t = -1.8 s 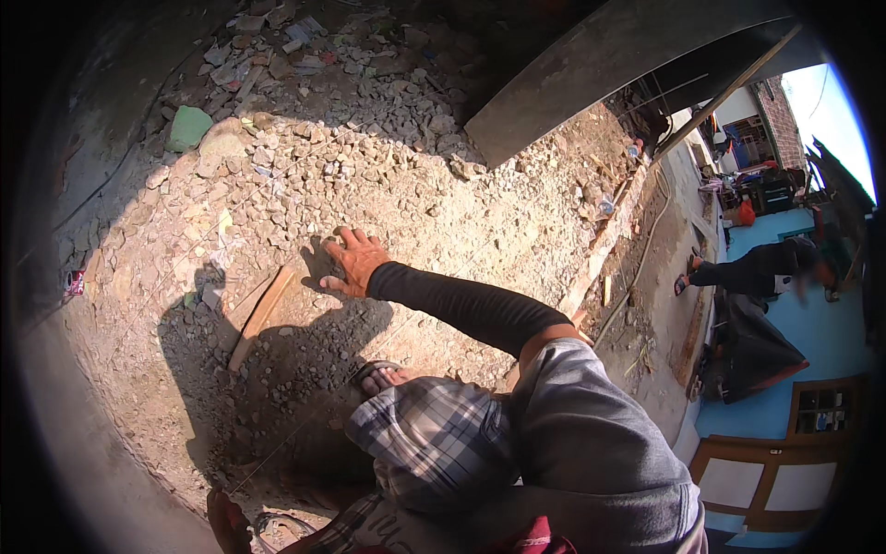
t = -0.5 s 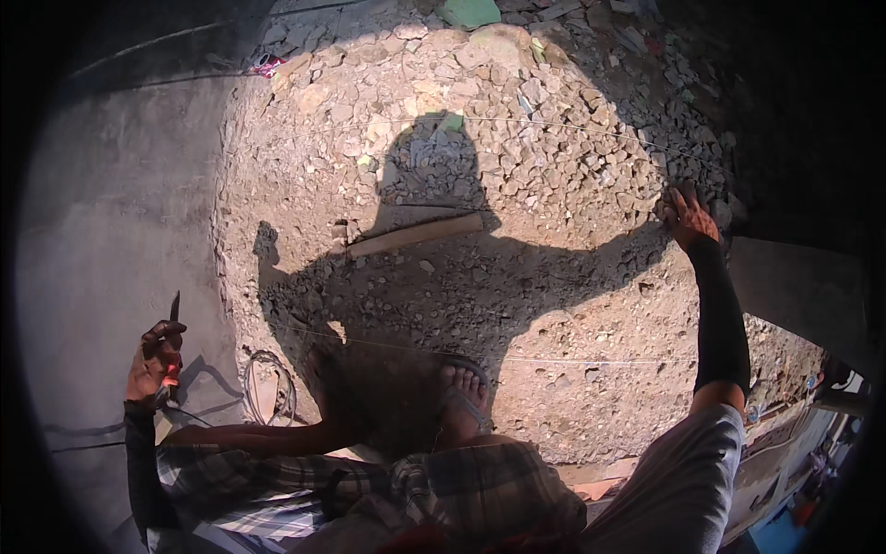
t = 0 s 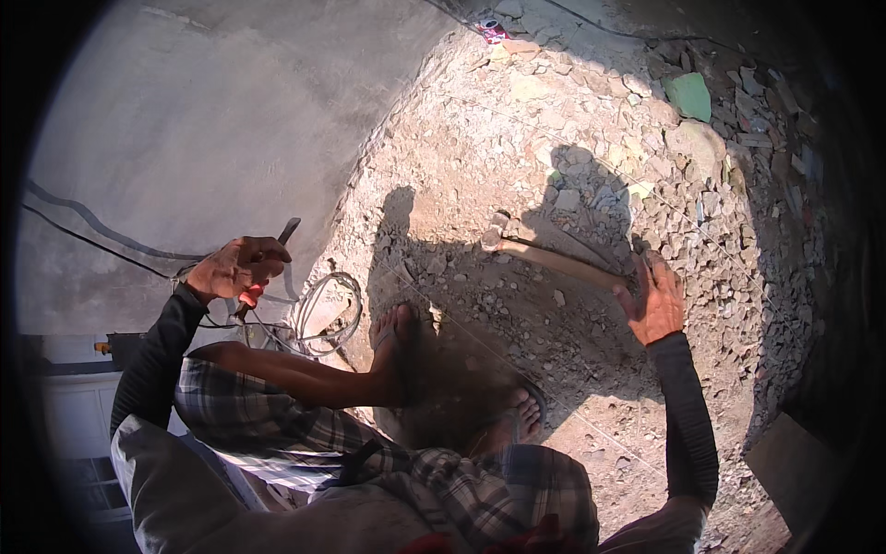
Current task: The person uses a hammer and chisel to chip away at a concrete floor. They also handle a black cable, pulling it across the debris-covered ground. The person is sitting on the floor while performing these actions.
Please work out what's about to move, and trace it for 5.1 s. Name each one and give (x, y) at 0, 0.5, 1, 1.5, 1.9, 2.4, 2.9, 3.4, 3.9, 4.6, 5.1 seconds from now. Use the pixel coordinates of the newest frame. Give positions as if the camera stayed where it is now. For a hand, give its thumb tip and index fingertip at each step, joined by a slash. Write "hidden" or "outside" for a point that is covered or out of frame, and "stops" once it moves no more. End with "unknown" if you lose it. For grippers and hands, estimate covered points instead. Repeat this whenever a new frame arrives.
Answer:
wooden-handled ball-peen hammer: (547, 259) (533, 258) (513, 241) (547, 293) (535, 353) (511, 414) (426, 247) (416, 280) (431, 281) (266, 282) (281, 276)
steel chisel with red grip: (263, 274) (268, 316) (264, 337) (321, 292) (420, 197) (425, 258) (432, 232) (431, 229) (435, 237) stops
left hand: (277, 267)/(283, 264) (273, 309)/(281, 304) (270, 342)/(276, 338) (321, 274)/(329, 280) (426, 192)/(430, 193) (425, 240)/(432, 251) (422, 220)/(431, 226) stops
right hand: (632, 290)/(651, 262) (558, 299)/(576, 290) (504, 290)/(517, 294) (535, 324)/(547, 325) (533, 402)/(545, 414) (502, 434)/(509, 450) (425, 293)/(446, 313) (406, 318)/(414, 332) (410, 318)/(418, 327) (331, 286)/(344, 309) (324, 279)/(338, 297)

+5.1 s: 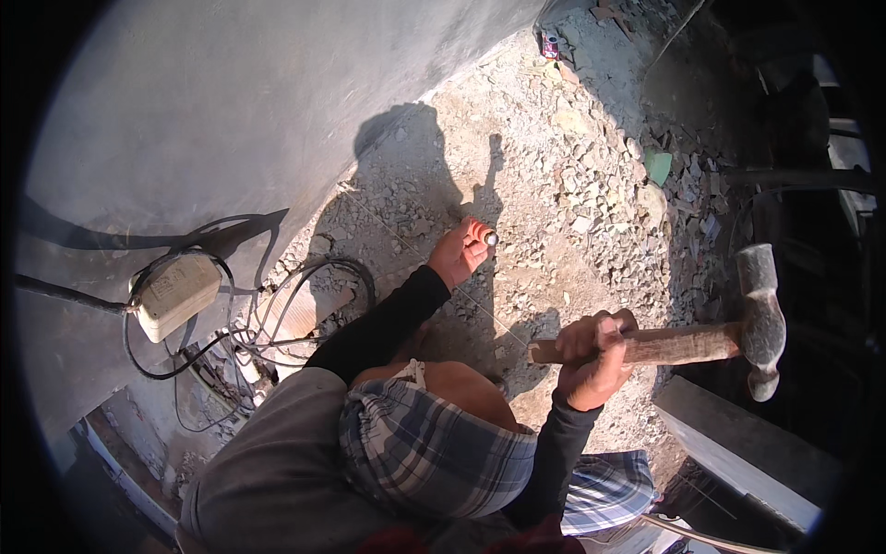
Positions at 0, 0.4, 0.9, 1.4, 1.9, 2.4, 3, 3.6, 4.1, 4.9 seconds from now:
wooden-handled ball-peen hammer: (681, 345) (534, 280) (525, 290) (521, 296) (519, 299) (538, 302) (555, 304) (509, 286) (432, 304) (520, 387)
steel chisel with red grip: (479, 233) (473, 230) (468, 229) (452, 240) (423, 219) (479, 226) (514, 239) (506, 219) (366, 276) (364, 267)
left hand: (468, 219)/(479, 225) (463, 218)/(468, 224) (463, 212)/(471, 225) (463, 249)/(455, 248) (439, 223)/(431, 221) (489, 231)/(483, 223) (520, 244)/(515, 241) (508, 210)/(508, 213) (378, 280)/(377, 269) (378, 268)/(371, 251)
right hand: (602, 326)/(596, 338) (502, 316)/(501, 322) (497, 322)/(495, 338) (490, 320)/(485, 339) (493, 320)/(484, 336) (509, 322)/(498, 333) (522, 324)/(516, 336) (484, 315)/(480, 319) (453, 331)/(469, 330) (522, 403)/(536, 401)

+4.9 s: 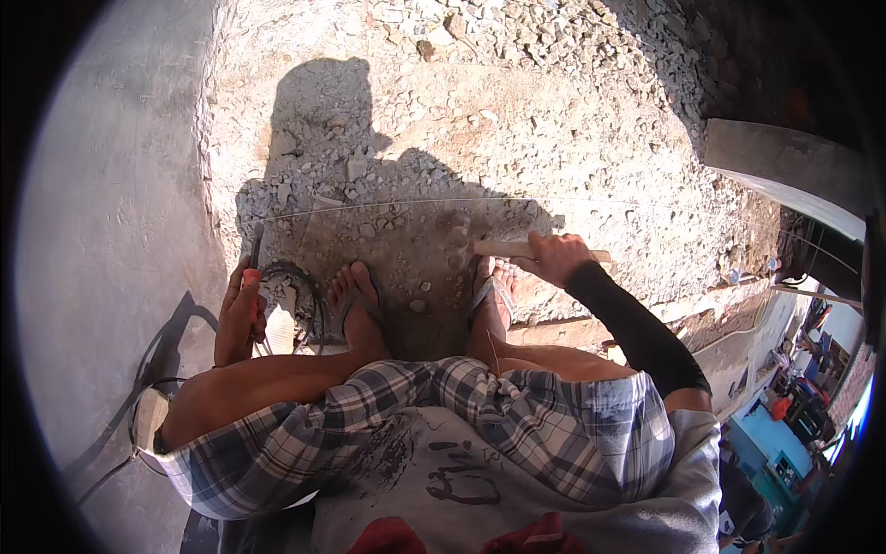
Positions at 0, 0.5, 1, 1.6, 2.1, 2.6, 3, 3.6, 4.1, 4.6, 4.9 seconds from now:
wooden-handled ball-peen hammer: (504, 249) (515, 229) (499, 207) (529, 160) (430, 238) (394, 259) (485, 142) (441, 314) (437, 307) (490, 227) (563, 187)
steel chisel with red grip: (252, 283) (243, 280) (129, 228) (183, 228) (207, 214) (201, 202) (191, 229) (198, 211) (201, 206) (193, 223) (196, 210)
left hand: (254, 276)/(253, 262) (243, 279)/(244, 261) (132, 223)/(137, 196) (182, 226)/(187, 201) (202, 215)/(207, 193) (189, 212)/(195, 191) (184, 229)/(192, 213) (191, 209)/(196, 190) (194, 205)/(197, 184) (183, 217)/(190, 203) (183, 207)/(190, 190)
right hand: (516, 266)/(536, 251) (521, 258)/(545, 250) (514, 233)/(537, 221) (536, 182)/(558, 185) (459, 236)/(473, 210) (424, 251)/(436, 215) (497, 172)/(521, 171) (464, 308)/(484, 280) (459, 314)/(479, 290) (515, 250)/(532, 231) (563, 208)/(582, 218)

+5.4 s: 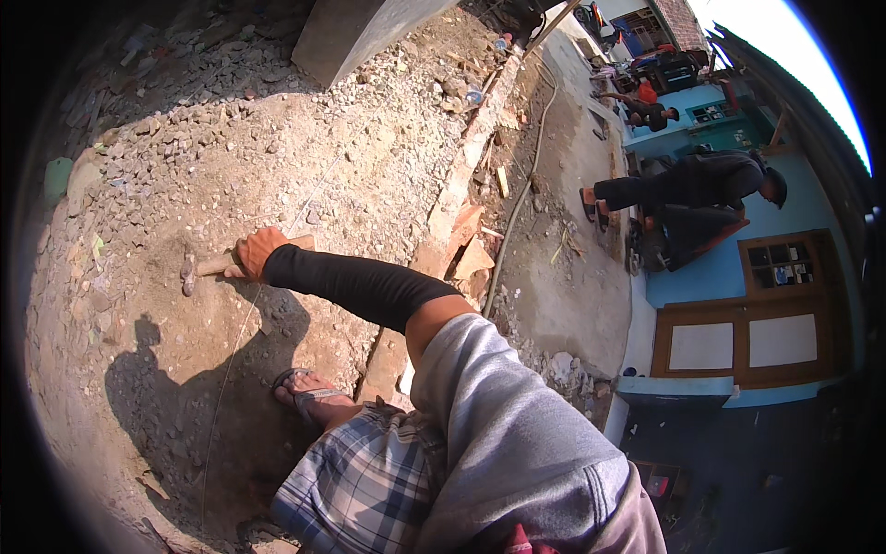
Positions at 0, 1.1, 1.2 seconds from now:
wooden-handled ball-peen hammer: (220, 265) (214, 312) (208, 308)
left hand: (161, 529)/(157, 518) outside outside
right hand: (233, 281)/(256, 259) (230, 320)/(251, 297) (227, 325)/(248, 300)

